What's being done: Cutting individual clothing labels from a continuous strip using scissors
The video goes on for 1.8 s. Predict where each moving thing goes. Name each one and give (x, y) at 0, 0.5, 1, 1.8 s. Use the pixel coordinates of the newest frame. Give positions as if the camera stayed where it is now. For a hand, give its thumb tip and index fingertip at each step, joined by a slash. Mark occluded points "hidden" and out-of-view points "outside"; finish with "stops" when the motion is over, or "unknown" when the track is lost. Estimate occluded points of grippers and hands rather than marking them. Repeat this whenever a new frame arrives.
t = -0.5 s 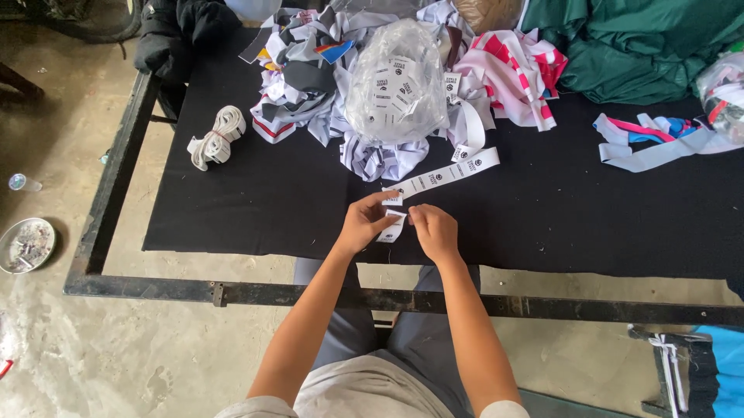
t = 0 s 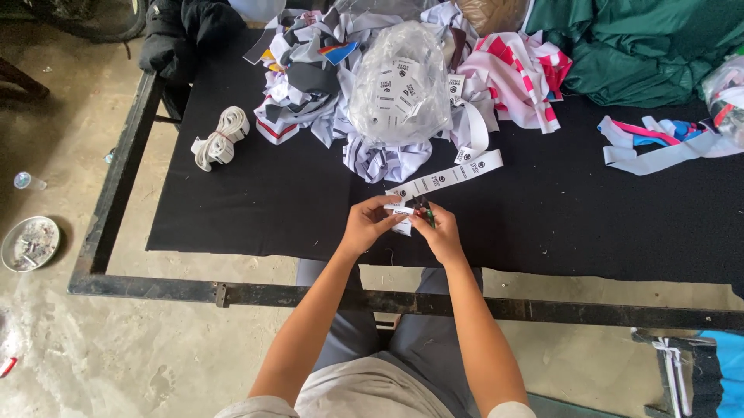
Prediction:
small green-handled thread snips: (424, 211) (431, 170) (416, 72) (428, 221)
short white printed label piece: (401, 217) (403, 180) (387, 102) (386, 104)
left hand: (404, 220)/(400, 200) (407, 220)/(406, 217) stops
right hand: (409, 216)/(414, 222) (410, 171)/(416, 179) (401, 86)/(402, 91) (417, 217)/(421, 211)

